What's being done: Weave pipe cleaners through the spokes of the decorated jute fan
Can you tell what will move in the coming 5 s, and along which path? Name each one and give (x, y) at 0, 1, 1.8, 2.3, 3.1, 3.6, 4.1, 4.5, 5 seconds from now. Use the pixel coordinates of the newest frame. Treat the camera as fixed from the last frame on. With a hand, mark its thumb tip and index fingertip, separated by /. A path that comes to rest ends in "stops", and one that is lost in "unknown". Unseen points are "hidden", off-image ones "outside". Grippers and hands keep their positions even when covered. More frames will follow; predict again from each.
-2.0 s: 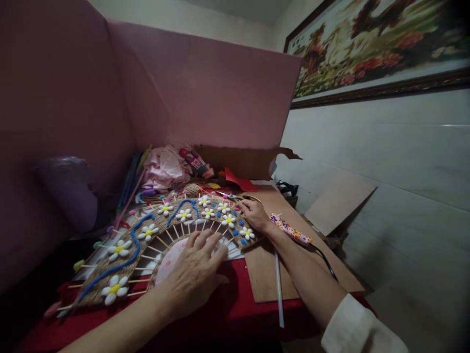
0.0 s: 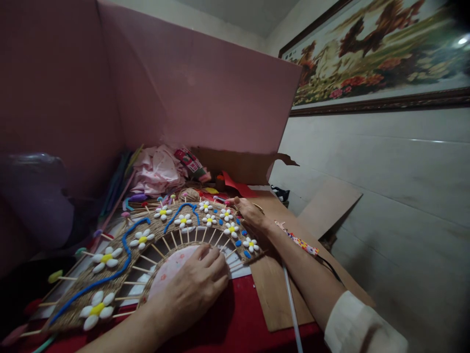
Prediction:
left hand: (228, 282)/(225, 284) (228, 281)/(224, 284) (227, 281)/(226, 282) (227, 281)/(225, 283) (226, 284)/(223, 283) (223, 288)/(222, 286) (222, 278)/(220, 285) (240, 273)/(235, 280) (232, 263)/(231, 268)
right hand: (236, 197)/(225, 203) (232, 200)/(224, 205) (232, 200)/(225, 208) (231, 201)/(225, 208) (246, 201)/(240, 206) (246, 203)/(240, 208) (248, 203)/(243, 208) (247, 203)/(243, 209) (251, 197)/(245, 204)

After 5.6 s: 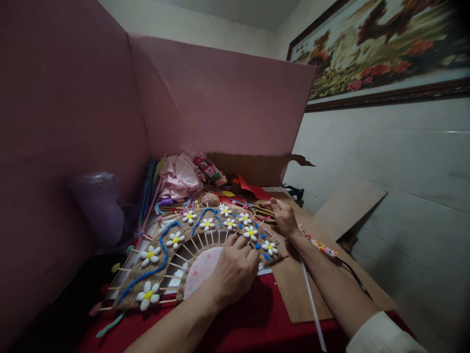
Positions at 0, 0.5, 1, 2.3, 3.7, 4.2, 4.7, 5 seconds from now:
light blue pipe cleaner: hidden hidden hidden (176, 207) (243, 190) (248, 182) (256, 200) (261, 199)
left hand: (258, 256)/(255, 265) (255, 261)/(257, 263) (260, 261)/(257, 263) (255, 264)/(255, 268) (259, 257)/(257, 262) (248, 241)/(252, 243) (257, 238)/(256, 242) (251, 237)/(253, 244)
right hand: (272, 199)/(264, 206) (263, 183)/(256, 193) (206, 189)/(204, 193) (189, 190)/(189, 189) (251, 198)/(257, 201) (254, 205)/(259, 208) (254, 224)/(257, 228) (253, 225)/(256, 228)

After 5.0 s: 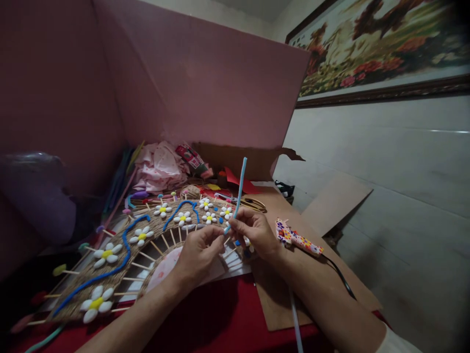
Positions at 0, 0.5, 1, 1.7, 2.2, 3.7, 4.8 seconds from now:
light blue pipe cleaner: (240, 191) (262, 212) (269, 228) (277, 221) (262, 213) (279, 249) (269, 271)
left hand: (226, 234)/(228, 243) (216, 232)/(221, 233) (214, 235)/(219, 240) (225, 233)/(227, 241) (230, 245)/(227, 260) (226, 231)/(224, 239) (226, 226)/(222, 233)
right hand: (229, 221)/(233, 224) (229, 226)/(228, 229) (228, 231)/(224, 231) (231, 230)/(230, 233) (231, 241)/(231, 239) (229, 238)/(227, 237) (228, 238)/(225, 240)

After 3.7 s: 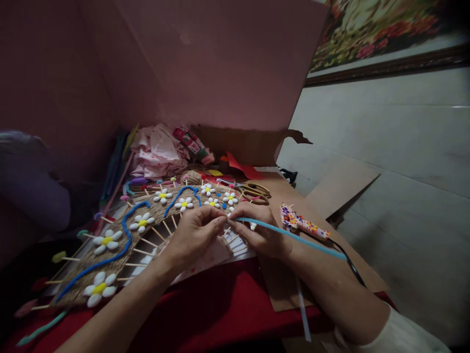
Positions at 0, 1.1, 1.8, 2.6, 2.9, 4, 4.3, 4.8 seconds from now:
light blue pipe cleaner: (288, 234) (277, 257) (283, 232) (286, 224) (285, 217) (282, 227) (261, 194) (228, 213)
left hand: (230, 217)/(228, 225) (230, 211)/(225, 218) (230, 227)/(232, 232) (235, 223)/(227, 228) (234, 223)/(227, 229) (230, 223)/(229, 226) (229, 220)/(225, 227) (223, 217)/(222, 221)

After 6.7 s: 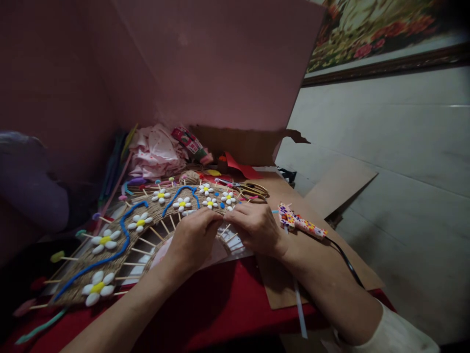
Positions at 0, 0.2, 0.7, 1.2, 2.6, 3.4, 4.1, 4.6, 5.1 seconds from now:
light blue pipe cleaner: (223, 215) (223, 215) (223, 215) (223, 217) (220, 215) (221, 214) (218, 222) (220, 212) (224, 223)
left hand: (220, 220)/(227, 223) (220, 219)/(223, 223) (221, 213)/(221, 214) (221, 221)/(224, 225) (222, 213)/(218, 218) (226, 214)/(221, 216) (221, 223)/(225, 227) (223, 214)/(218, 220) (223, 223)/(225, 228)
right hand: (234, 222)/(227, 223) (232, 221)/(226, 223) (230, 223)/(226, 226) (234, 221)/(226, 220) (225, 228)/(227, 235) (227, 219)/(224, 222) (223, 228)/(222, 235) (229, 225)/(228, 233) (229, 233)/(225, 239)

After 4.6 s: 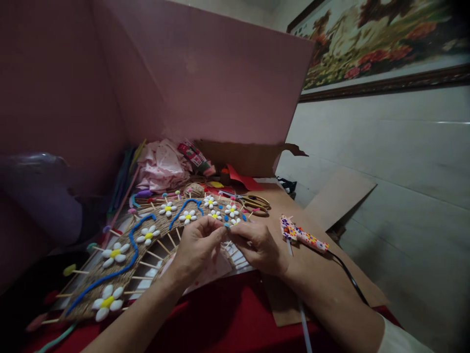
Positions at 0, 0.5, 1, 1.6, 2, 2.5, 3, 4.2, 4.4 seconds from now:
light blue pipe cleaner: (226, 226) (229, 236) (230, 237) (228, 229) (230, 235) stops
left hand: (229, 227)/(224, 233) (229, 236)/(230, 241) (230, 241)/(231, 247) (229, 231)/(227, 232) (231, 237)/(233, 240) (231, 229)/(230, 236) (232, 235)/(227, 238) (231, 235)/(229, 236) (233, 233)/(230, 235)

